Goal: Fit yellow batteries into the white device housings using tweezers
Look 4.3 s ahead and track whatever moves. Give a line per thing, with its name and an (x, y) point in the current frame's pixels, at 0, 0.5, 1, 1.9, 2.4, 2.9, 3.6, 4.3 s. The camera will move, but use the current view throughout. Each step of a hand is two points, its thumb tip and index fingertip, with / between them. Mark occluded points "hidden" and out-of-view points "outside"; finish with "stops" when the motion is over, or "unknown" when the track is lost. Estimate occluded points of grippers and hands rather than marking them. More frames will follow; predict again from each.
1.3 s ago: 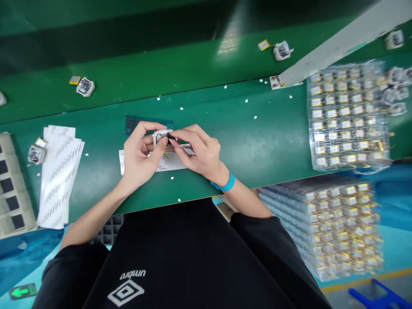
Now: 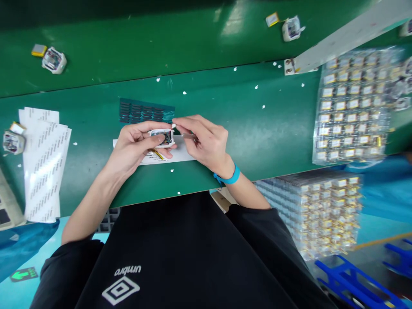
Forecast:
metal tweezers: (187, 136) (188, 137) (185, 136) (185, 136) (191, 133) (182, 138) (199, 117) (198, 118)
white housing with yellow battery: (162, 137) (163, 138) (161, 137) (164, 144) (154, 156) (157, 154) (156, 150) (169, 150)
left hand: (171, 138)/(172, 127) (172, 138)/(173, 129) (168, 136)/(165, 124) (169, 139)/(157, 143) (157, 156)/(155, 154) (157, 155)/(156, 154) (163, 153)/(160, 146) (175, 159)/(176, 138)
right hand: (185, 128)/(170, 124) (182, 128)/(173, 127) (189, 126)/(171, 117) (171, 137)/(166, 134) (184, 117)/(168, 141) (165, 141)/(170, 155) (186, 122)/(181, 134) (178, 123)/(176, 135)

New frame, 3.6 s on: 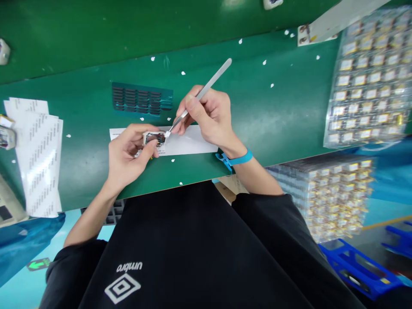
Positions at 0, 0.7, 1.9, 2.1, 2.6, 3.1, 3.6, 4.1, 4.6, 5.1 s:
metal tweezers: (200, 94) (199, 97) (193, 100) (191, 104) (196, 99) (203, 94) (199, 90) (196, 97) (190, 99) (192, 110)
white housing with yellow battery: (154, 139) (168, 137) (161, 121) (162, 118) (162, 115) (162, 117) (164, 123) (165, 120) (159, 111) (158, 111)
teal film sheet with black strips: (142, 100) (142, 100) (146, 87) (148, 84) (147, 87) (142, 92) stops
left hand: (162, 141)/(158, 134) (175, 147)/(175, 124) (161, 118)/(166, 116) (160, 116)/(167, 113) (159, 110)/(164, 110) (160, 112)/(165, 112) (162, 118)/(166, 118) (162, 116)/(168, 114) (159, 105)/(161, 107) (157, 105)/(163, 105)
right hand: (185, 100)/(180, 118) (176, 102)/(175, 120) (174, 105)/(171, 109) (174, 106)/(169, 111) (179, 102)/(171, 107) (187, 99)/(177, 99) (182, 97)/(177, 105) (179, 101)/(171, 101) (178, 103)/(170, 102) (175, 106)/(166, 101)

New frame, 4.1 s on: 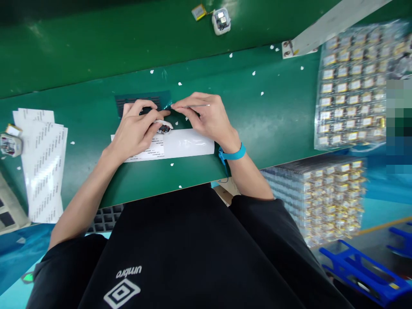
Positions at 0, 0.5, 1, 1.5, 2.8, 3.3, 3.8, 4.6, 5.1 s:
metal tweezers: (192, 106) (187, 107) (189, 117) (192, 104) (203, 97) (193, 127) (193, 127) (209, 115) (203, 131)
white housing with yellow battery: (164, 127) (158, 119) (158, 119) (158, 120) (157, 122) (161, 128) (157, 129) (94, 71) (117, 95)
left hand: (161, 124)/(167, 121) (158, 114)/(160, 114) (157, 114)/(162, 113) (154, 117)/(160, 115) (153, 118)/(161, 117) (162, 122)/(167, 124) (158, 123)/(160, 125) (100, 83)/(106, 88) (112, 90)/(115, 91)
right hand: (176, 109)/(170, 109) (176, 111)/(168, 110) (173, 114)/(165, 109) (177, 109)/(168, 105) (185, 98)/(174, 95) (175, 127)/(161, 121) (176, 127)/(161, 118) (189, 111)/(177, 103) (184, 120)/(170, 113)

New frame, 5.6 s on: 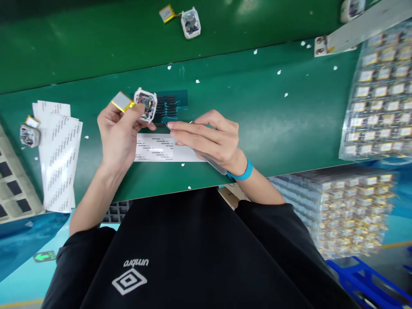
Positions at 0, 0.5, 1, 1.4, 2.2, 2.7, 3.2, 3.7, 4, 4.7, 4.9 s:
metal tweezers: (201, 153) (199, 154) (203, 147) (206, 142) (203, 138) (202, 135) (209, 127) (204, 153) (199, 155) (207, 142) (202, 142)
white housing with yellow battery: (146, 105) (158, 118) (164, 122) (166, 116) (155, 113) (157, 116) (158, 119) (154, 119) (156, 121) (156, 116) (156, 115)
left hand: (149, 106)/(138, 110) (165, 120)/(142, 124) (173, 122)/(150, 129) (174, 118)/(156, 124) (161, 111)/(148, 121) (165, 114)/(150, 124) (170, 119)/(150, 128) (159, 115)/(150, 122) (163, 117)/(151, 124) (166, 115)/(155, 117) (166, 115)/(155, 116)
right hand: (176, 139)/(167, 136) (175, 142)/(165, 138) (183, 145)/(168, 141) (181, 142)/(169, 129) (188, 140)/(171, 126) (185, 136)/(171, 128) (190, 131)/(175, 126) (185, 143)/(174, 140) (178, 147)/(169, 145) (188, 140)/(176, 131) (184, 141)/(171, 133)

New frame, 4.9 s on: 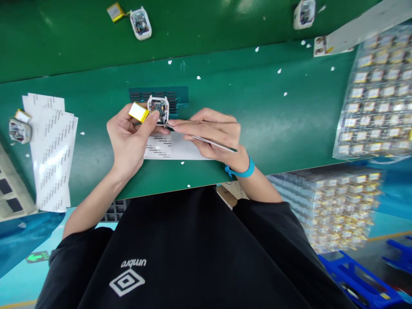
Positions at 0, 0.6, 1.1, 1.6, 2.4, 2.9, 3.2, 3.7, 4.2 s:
metal tweezers: (203, 139) (218, 128) (211, 121) (211, 118) (217, 128) (228, 119) (227, 117) (196, 131) (192, 143)
white housing with yellow battery: (158, 110) (164, 108) hidden (178, 134) (159, 125) (12, 17) (16, 32) stops
white housing with yellow battery: (140, 24) (140, 24) (140, 24) (140, 24) (140, 24) (140, 24) (86, 8) (182, 131) (171, 131)
left hand: (166, 110)/(154, 111) (171, 116)/(151, 103) (170, 114)/(158, 106) (173, 118)/(159, 111) (168, 119)/(153, 106) (74, 42)/(54, 34) (113, 43)/(94, 21) (190, 125)/(175, 116) (179, 127)/(174, 119)
right hand: (185, 138)/(172, 129) (197, 125)/(188, 114) (189, 124)/(177, 123) (190, 124)/(178, 124) (199, 126)/(187, 118) (206, 115)/(196, 109) (210, 115)/(193, 115) (181, 131)/(179, 119) (185, 129)/(176, 127)

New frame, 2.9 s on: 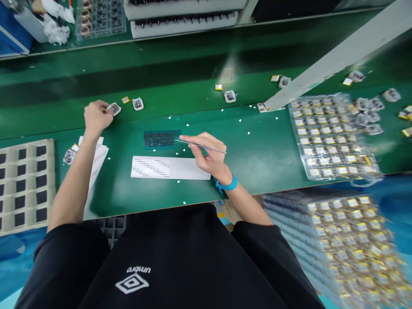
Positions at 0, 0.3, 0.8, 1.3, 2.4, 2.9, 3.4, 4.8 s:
metal tweezers: (201, 146) (201, 145) (186, 154) (184, 163) (186, 159) (180, 165) (190, 150) (187, 146)
white housing with yellow battery: (138, 104) (136, 104) (170, 150) (169, 154) (170, 155) (171, 157) (173, 160) (163, 170)
left hand: (119, 110)/(111, 107) (140, 110)/(133, 101) (179, 149)/(172, 146) (175, 152)/(172, 147) (177, 154)/(173, 148) (176, 155)/(169, 155) (175, 161)/(172, 156) (163, 169)/(166, 167)
right hand: (190, 145)/(181, 140) (192, 144)/(182, 145) (176, 155)/(174, 147) (179, 154)/(173, 152) (183, 151)/(174, 148) (181, 155)/(171, 150) (175, 155)/(176, 157) (175, 149)/(176, 155)

